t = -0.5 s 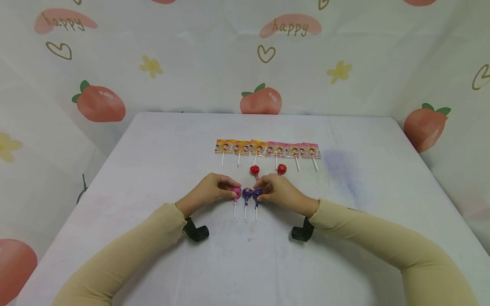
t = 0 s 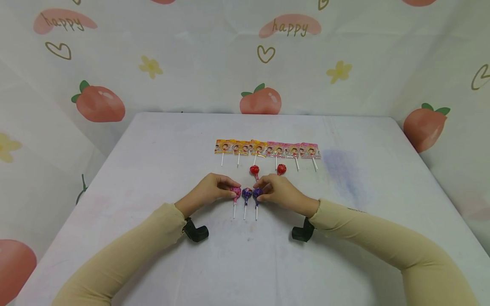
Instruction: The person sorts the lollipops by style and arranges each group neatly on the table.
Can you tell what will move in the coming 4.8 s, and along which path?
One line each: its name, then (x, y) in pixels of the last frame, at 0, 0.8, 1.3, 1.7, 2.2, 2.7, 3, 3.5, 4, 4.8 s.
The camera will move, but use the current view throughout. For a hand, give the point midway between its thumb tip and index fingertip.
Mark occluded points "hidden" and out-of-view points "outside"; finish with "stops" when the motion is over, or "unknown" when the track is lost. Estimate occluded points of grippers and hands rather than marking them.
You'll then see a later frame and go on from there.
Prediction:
red round lollipop: (281, 171) (281, 171) (281, 171) (280, 172) (280, 172) (281, 170) (283, 162) (277, 173) (269, 195) (267, 197)
right hand: (253, 196) (257, 188) (277, 158) (277, 166) (278, 169) (278, 167) (280, 160) (274, 171) (266, 192) (263, 195)

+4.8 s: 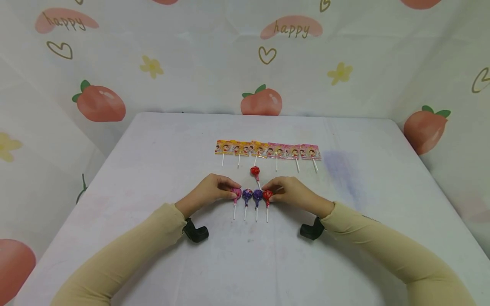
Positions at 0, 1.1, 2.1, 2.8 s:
right hand: (264, 196) (260, 164) (250, 172) (251, 169)

